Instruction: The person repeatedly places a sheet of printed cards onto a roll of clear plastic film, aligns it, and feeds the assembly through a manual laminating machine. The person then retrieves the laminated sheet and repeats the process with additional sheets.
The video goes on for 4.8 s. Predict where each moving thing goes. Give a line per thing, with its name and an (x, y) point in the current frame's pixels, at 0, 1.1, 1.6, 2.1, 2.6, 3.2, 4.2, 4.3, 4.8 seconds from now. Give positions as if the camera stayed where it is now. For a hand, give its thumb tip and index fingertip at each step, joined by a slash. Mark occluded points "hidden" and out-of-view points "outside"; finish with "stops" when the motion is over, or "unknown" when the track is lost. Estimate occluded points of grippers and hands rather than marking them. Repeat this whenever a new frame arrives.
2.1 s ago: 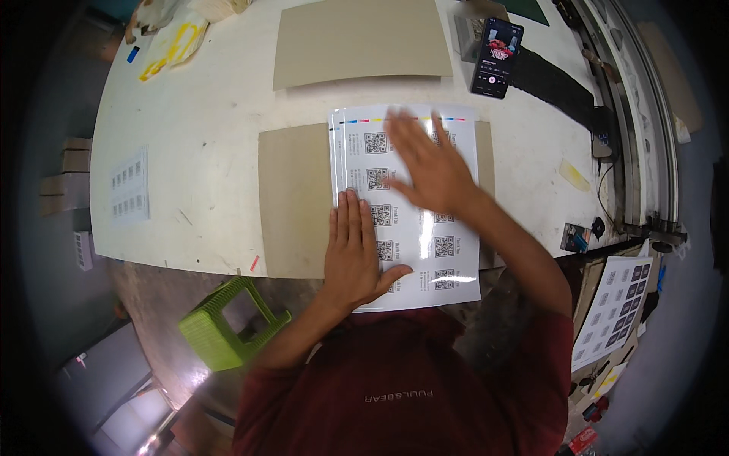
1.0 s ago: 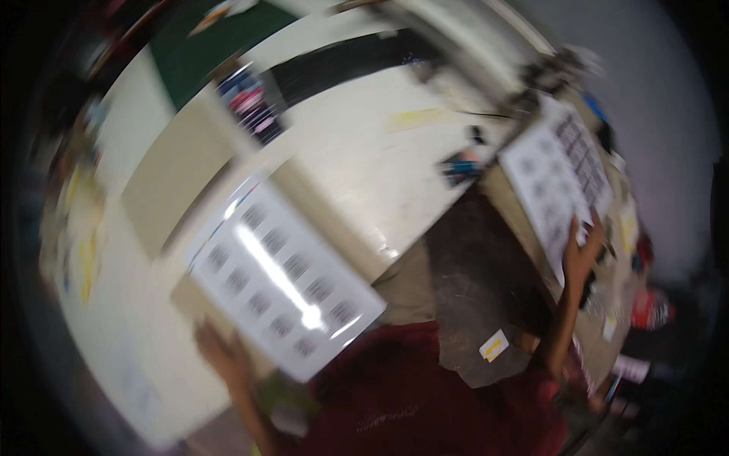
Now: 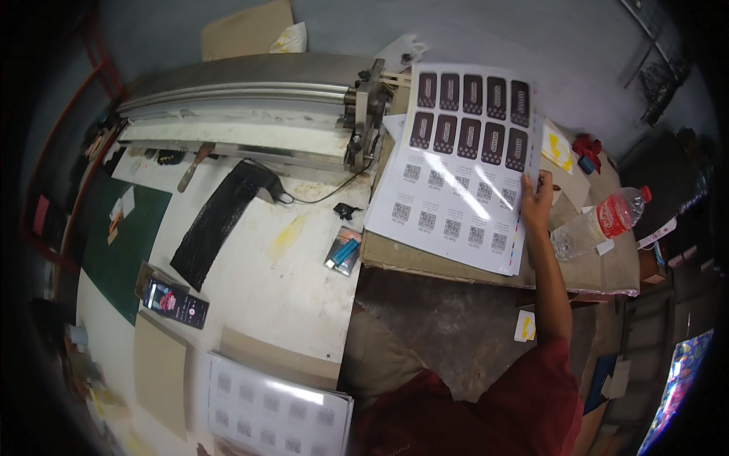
printed card sheet with QR codes: (459, 163) outside (316, 17) (229, 123) (132, 317) outside outside outside outside
tan cardboard sheet: (161, 370) (161, 370) (161, 370) (161, 370) (161, 370) (161, 370) (161, 380) (160, 382) (102, 300)
left hand: (219, 442)/(199, 444) (277, 250)/(266, 225) (259, 116)/(257, 122) (194, 176)/(189, 181) (101, 422)/(86, 381) outside outside outside outside
right hand: (525, 176)/(530, 175) (516, 42)/(521, 40) (353, 30)/(356, 33) (366, 82)/(372, 77) (255, 177)/(223, 174) (213, 382)/(197, 380) (193, 381)/(167, 368) (192, 381)/(166, 368) (138, 298)/(134, 283)

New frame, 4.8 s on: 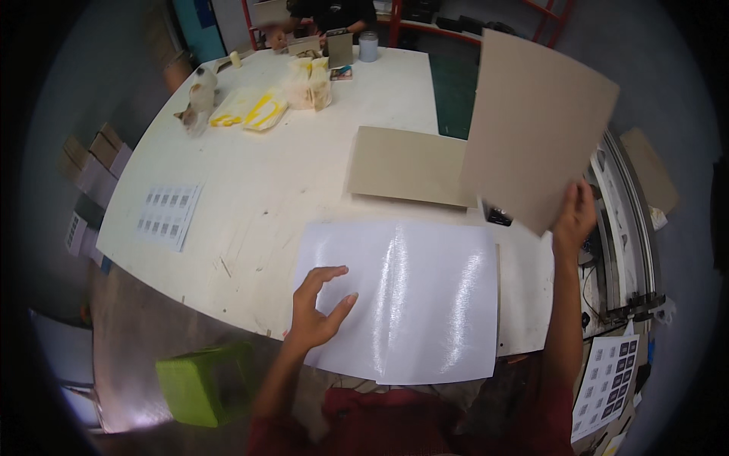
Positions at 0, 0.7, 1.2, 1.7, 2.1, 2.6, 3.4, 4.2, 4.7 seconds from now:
printed card sheet with QR codes: (396, 301) (396, 301) (396, 301) (396, 301) (396, 301) (356, 294) (436, 303) stops
tan cardboard sheet: (535, 128) (449, 305) (444, 304) (444, 302) (447, 302) (441, 298) hidden hidden hidden
left hand: (353, 296)/(345, 270) (403, 272)/(401, 249) (403, 275)/(400, 251) (407, 280)/(400, 251) (406, 305)/(400, 248) (383, 374)/(382, 328) (436, 342)/(415, 287) (441, 358)/(413, 302) (442, 353)/(413, 300)
right hand: (567, 186)/(566, 176) (500, 315)/(503, 299) (494, 314)/(498, 299) (498, 309)/(501, 295) (500, 310)/(505, 297) (440, 347)/(446, 326) (456, 357)/(465, 323) (427, 273)/(440, 235) (454, 316)/(474, 278)

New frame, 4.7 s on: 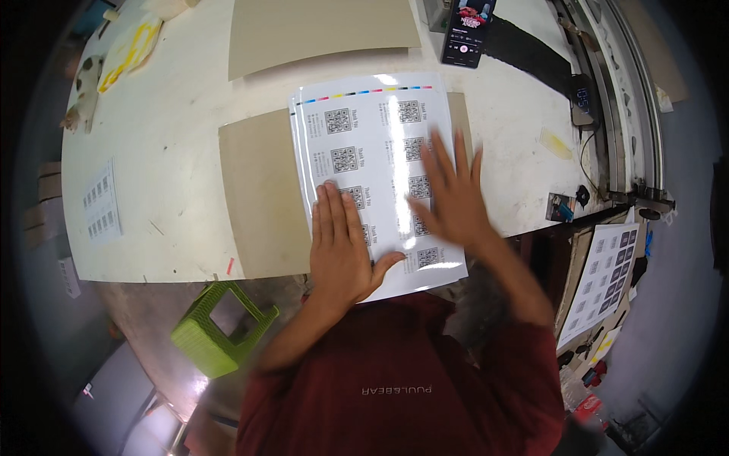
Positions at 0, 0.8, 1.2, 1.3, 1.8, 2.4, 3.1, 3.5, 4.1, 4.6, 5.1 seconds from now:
printed card sheet with QR codes: (599, 280) (599, 280) (599, 280) (593, 274) (581, 272) (682, 314) (652, 90) (643, 78) hidden (335, 203) (322, 196)
left hand: (403, 254)/(346, 194) (298, 172)/(280, 133) (226, 150)/(223, 131) (231, 132)/(224, 114) (367, 105)/(335, 47) (581, 144)/(597, 123) (636, 93)/(619, 77) (608, 39)/(596, 29) unknown
right hand: (411, 198)/(429, 144) (421, 166)/(447, 117) (608, 267)/(620, 274) (609, 294)/(610, 313) (593, 321)/(592, 329) (658, 333)/(660, 340) (682, 181)/(675, 189) (668, 179)/(676, 183) unknown

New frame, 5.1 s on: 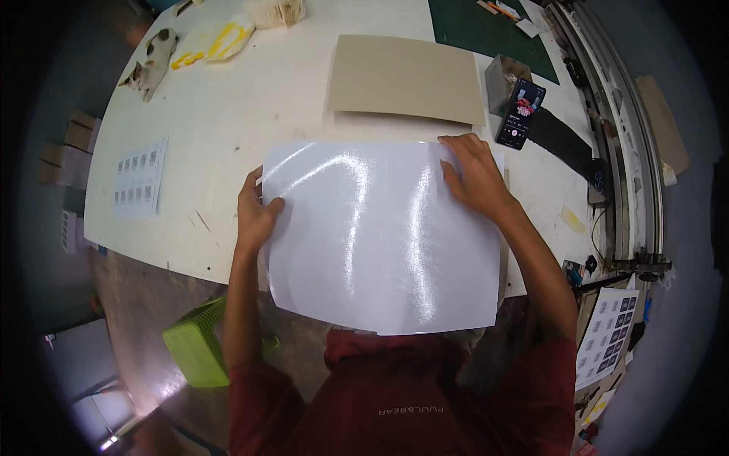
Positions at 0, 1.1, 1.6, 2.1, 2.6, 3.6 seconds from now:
printed card sheet with QR codes: (383, 235) (349, 284) (349, 284) (349, 284) (349, 284) (442, 263)
tan cardboard sheet: (406, 78) (514, 126) (449, 236) (445, 237) (444, 238) (478, 207)
left hand: (279, 202)/(271, 169) (336, 252)/(327, 215) (394, 221)/(390, 189) (394, 224)/(390, 192) (397, 260)/(391, 192) (420, 298)/(393, 238)
right hand: (449, 165)/(444, 140) (572, 139)/(576, 122) (505, 242)/(512, 220) (500, 244)/(507, 223) (503, 245)/(512, 225) (490, 280)/(483, 255)

